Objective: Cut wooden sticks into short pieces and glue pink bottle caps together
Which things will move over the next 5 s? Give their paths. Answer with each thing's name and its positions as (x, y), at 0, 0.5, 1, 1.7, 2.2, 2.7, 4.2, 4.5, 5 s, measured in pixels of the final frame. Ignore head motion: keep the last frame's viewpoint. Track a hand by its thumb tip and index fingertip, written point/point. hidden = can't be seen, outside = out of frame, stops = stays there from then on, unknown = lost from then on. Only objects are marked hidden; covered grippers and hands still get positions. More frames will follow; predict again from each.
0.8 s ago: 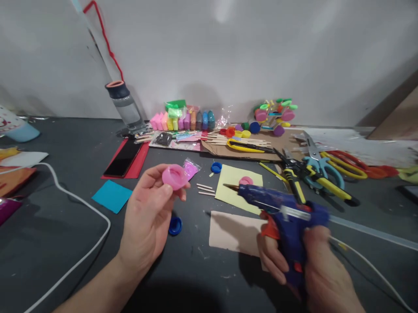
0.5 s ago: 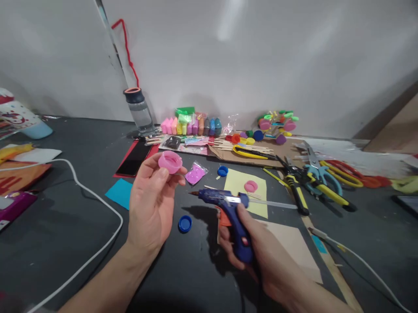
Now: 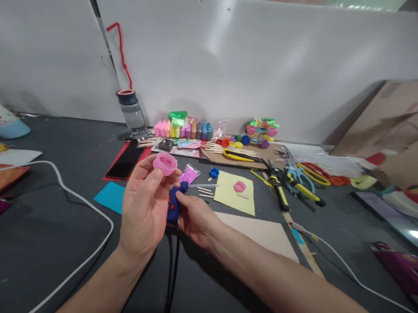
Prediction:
pink bottle cap: (165, 163) (177, 170) (193, 179) (231, 214) (223, 207) (229, 214) (225, 219) (218, 210) (231, 218)
pink bottle cap: (240, 186) (240, 186) (241, 185) (237, 226) (273, 214) (266, 218) (291, 212) (284, 217) (271, 213)
left hand: (162, 164)/(165, 159) (174, 170)/(176, 161) (189, 179)/(191, 171) (230, 218)/(228, 201) (223, 210)/(222, 196) (230, 215)/(229, 203) (227, 213)/(229, 213) (215, 202)/(225, 203) (234, 216)/(233, 208)
right hand: (174, 191)/(168, 199) (224, 190)/(218, 192) (240, 183)/(242, 185) (242, 232)/(237, 236) (273, 220)/(269, 216) (265, 218)/(248, 214) (307, 205)/(271, 212) (301, 212)/(262, 215) (263, 218)/(263, 202)

